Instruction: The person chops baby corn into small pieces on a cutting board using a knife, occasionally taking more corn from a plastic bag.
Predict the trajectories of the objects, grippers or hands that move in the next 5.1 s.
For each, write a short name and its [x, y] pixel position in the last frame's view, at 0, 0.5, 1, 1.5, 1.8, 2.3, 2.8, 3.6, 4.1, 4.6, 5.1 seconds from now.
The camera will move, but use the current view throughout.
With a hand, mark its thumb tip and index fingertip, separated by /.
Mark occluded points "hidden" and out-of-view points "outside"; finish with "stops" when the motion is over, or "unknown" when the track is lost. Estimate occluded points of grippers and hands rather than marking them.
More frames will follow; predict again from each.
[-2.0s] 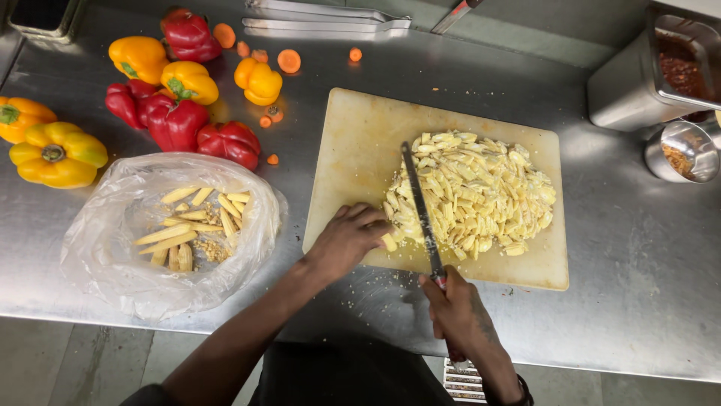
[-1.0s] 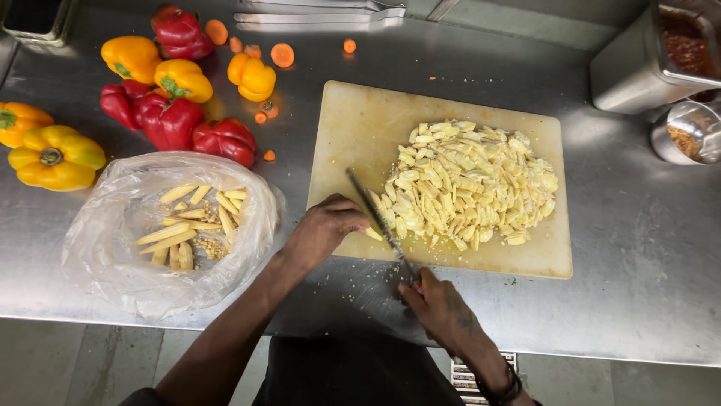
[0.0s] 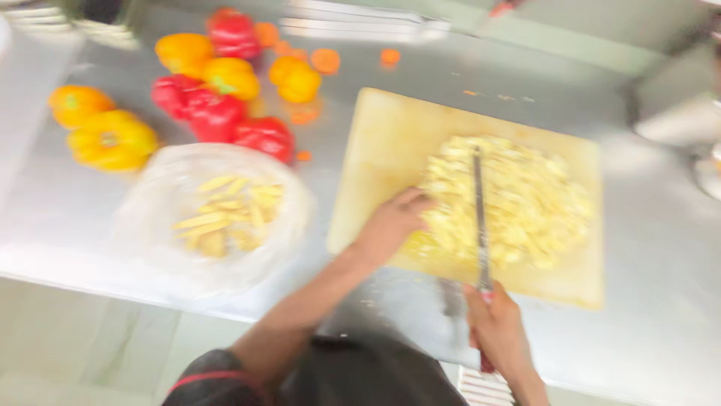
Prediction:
long knife with red handle: [482, 235] [417, 244] [415, 245] [433, 236] [437, 231] [440, 258] [428, 238] [434, 221] [468, 229] [419, 237] [436, 233]
clear plastic bag of baby corn: [214, 220] [217, 205] [225, 222] stops
baby corn cob: hidden hidden hidden [319, 212] [425, 235] [421, 239] [421, 240] [426, 234] hidden hidden hidden
baby corn cob: hidden hidden hidden hidden [210, 193] [210, 193] [210, 193] [210, 193] [210, 193] [311, 208] [418, 225]
left hand: [424, 230]/[432, 212] [240, 255]/[228, 241] [221, 239]/[217, 225] [299, 227]/[312, 213] [413, 232]/[414, 230] [402, 226]/[405, 226] [408, 229]/[407, 228] [422, 240]/[420, 207] [378, 246]/[385, 220] [220, 221]/[211, 211] [410, 227]/[418, 218]
right hand: [463, 288]/[471, 304] [421, 301]/[436, 300] [418, 299]/[430, 300] [442, 291]/[455, 307] [455, 302]/[449, 289] [451, 322]/[470, 318] [438, 300]/[457, 307] [435, 281]/[443, 294] [451, 289]/[455, 302] [427, 297]/[442, 309] [451, 309]/[448, 290]

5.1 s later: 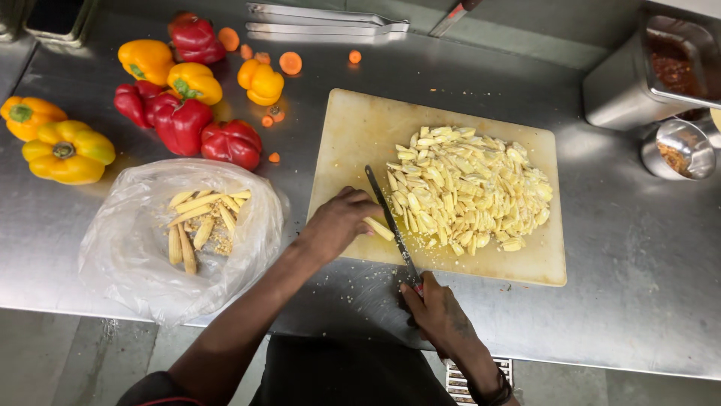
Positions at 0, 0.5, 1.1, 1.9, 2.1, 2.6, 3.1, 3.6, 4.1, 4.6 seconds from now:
long knife with red handle: [395, 233] [390, 238] [382, 229] [380, 235] [402, 220] [453, 223] [390, 233] [393, 233] [393, 245] [384, 239]
baby corn cob: [198, 202] [198, 202] [198, 202] [198, 202] [198, 202] [198, 202] [198, 195] [378, 238] stops
left hand: [370, 230]/[377, 220] [373, 229]/[369, 227] [374, 228]/[374, 226] [367, 229]/[372, 225] [381, 249]/[383, 209] [318, 234]/[323, 202] [206, 214]/[206, 183] [372, 230]/[370, 227] [366, 229]/[366, 228] [357, 227]/[374, 223]
right hand: [416, 303]/[411, 286] [410, 295]/[432, 287] [399, 295]/[408, 285] [384, 295]/[397, 288] [401, 280]/[408, 290] [433, 275]/[435, 287] [399, 295]/[409, 302] [420, 306]/[405, 284] [408, 306]/[426, 291] [396, 292]/[412, 300]

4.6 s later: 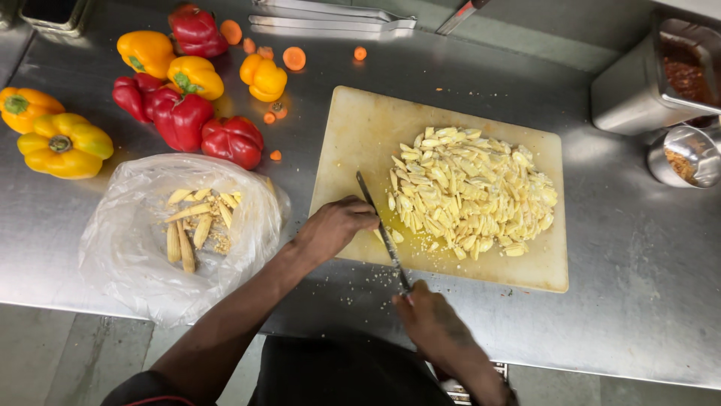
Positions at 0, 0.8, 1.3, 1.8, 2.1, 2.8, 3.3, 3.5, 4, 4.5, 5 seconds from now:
long knife with red handle: [385, 238] [411, 226] [361, 247] [394, 228] [400, 230] [399, 245] [390, 236] [386, 229] [440, 211] [362, 239] [383, 232]
baby corn cob: [185, 248] [185, 248] [178, 249] [356, 208] [385, 224] [386, 239] [384, 237] [384, 233] hidden hidden hidden
left hand: [358, 226]/[375, 222] [376, 250]/[381, 225] [179, 271]/[153, 255] [370, 229]/[365, 214] [374, 220]/[380, 208] [376, 228]/[374, 229] [371, 229]/[374, 229] [371, 230]/[375, 229] [414, 250]/[404, 197] [204, 230]/[219, 212] [175, 238]/[184, 231]
right hand: [395, 292]/[412, 301] [406, 289]/[415, 300] [380, 305]/[396, 305] [402, 287]/[414, 296] [409, 294]/[420, 296] [407, 298]/[425, 306] [399, 294]/[416, 301] [398, 294]/[414, 297] [425, 272]/[432, 277] [379, 302]/[395, 308] [396, 289]/[413, 296]

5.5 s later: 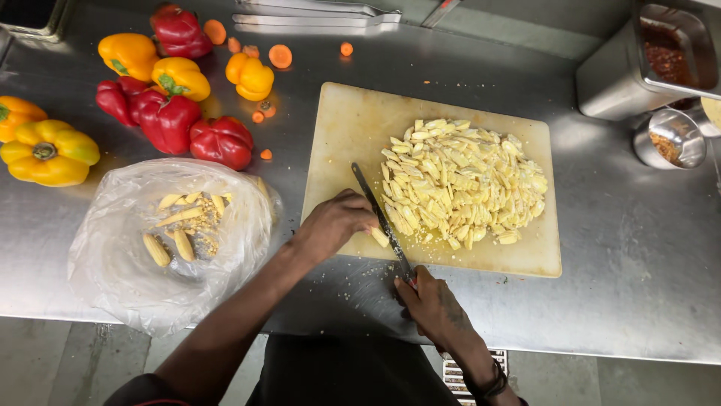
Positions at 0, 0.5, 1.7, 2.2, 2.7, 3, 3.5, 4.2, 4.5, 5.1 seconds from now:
long knife with red handle: [384, 226] [383, 236] [351, 238] [379, 225] [382, 233] [376, 223] [376, 223] [395, 226] [369, 231] [373, 237]
clear plastic bag of baby corn: [175, 242] [175, 242] [175, 242] [175, 242] [175, 242] [175, 242] [175, 242] [175, 242] [125, 242] [167, 262]
baby corn cob: hidden hidden [212, 203] [354, 224] [379, 238] [376, 237] [383, 229] hidden hidden hidden
left hand: [369, 229]/[370, 226] [368, 230]/[365, 228] [208, 214]/[208, 196] [322, 223]/[336, 213] [368, 227]/[372, 228] [366, 225]/[366, 225] [375, 233]/[372, 223] [285, 232]/[244, 201] [180, 235]/[175, 213] [248, 276]/[224, 247]
right hand: [419, 302]/[400, 277] [397, 282]/[411, 280] [369, 297]/[385, 300] [399, 286]/[413, 296] [404, 295]/[408, 285] [391, 284]/[406, 279] [381, 274]/[395, 280] [393, 285]/[399, 292] [373, 293]/[381, 297] [376, 297]/[382, 302]

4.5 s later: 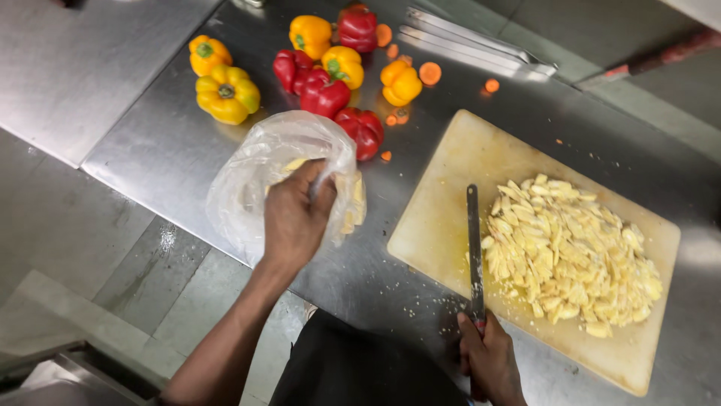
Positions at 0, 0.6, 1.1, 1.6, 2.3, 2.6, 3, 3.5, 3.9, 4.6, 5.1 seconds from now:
long knife with red handle: [475, 259] [477, 267] [479, 267] [484, 262] [484, 262] [484, 264] [492, 263] [497, 271] [492, 273] [485, 271] [486, 260]
clear plastic bag of baby corn: [287, 186] [305, 215] [270, 185] [311, 227] [304, 199] [305, 208] stops
baby corn cob: hidden hidden hidden hidden hidden hidden [338, 171] [490, 269] [484, 272] [485, 267] [483, 264]
left hand: [341, 196]/[340, 177] [365, 252]/[356, 220] [303, 144]/[302, 140] [378, 229]/[356, 206] [317, 172]/[328, 159] [321, 165]/[330, 148] [325, 175]/[319, 169] [477, 252]/[480, 252] [474, 250]/[471, 252] [472, 252]/[474, 255] [478, 253]/[485, 252]
right hand: [460, 318]/[464, 326] [460, 323]/[462, 332] [462, 322]/[463, 332] [465, 319]/[467, 326] [470, 319]/[470, 323] [468, 320]/[470, 329] [481, 325]/[490, 343] [501, 352]/[498, 327] [491, 348]/[500, 336] [475, 333]/[490, 348] [474, 320]/[492, 321]

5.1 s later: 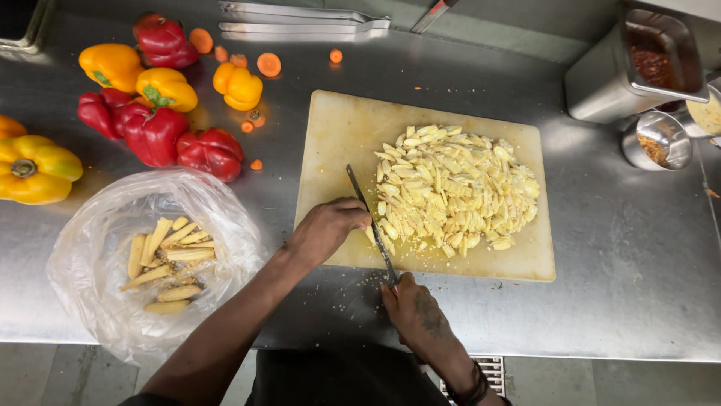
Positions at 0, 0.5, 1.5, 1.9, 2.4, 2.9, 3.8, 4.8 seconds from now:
long knife with red handle: [373, 229] [368, 228] [377, 223] [369, 232] [383, 235] [376, 235] [363, 244] [371, 234]
baby corn cob: hidden hidden hidden [155, 235] [374, 238] [371, 240] hidden hidden
left hand: [363, 226]/[368, 223] [350, 214]/[355, 214] [169, 260]/[177, 242] [151, 251]/[152, 232] [358, 227]/[366, 228] [360, 231]/[358, 232] [187, 264]/[188, 239] [355, 233]/[358, 234]
right hand: [382, 290]/[398, 283] [371, 289]/[387, 295] [388, 284]/[402, 295] [384, 291]/[398, 293] [400, 296]/[403, 290] [391, 300]/[409, 303] [371, 303]/[387, 314] [385, 289]/[401, 300]

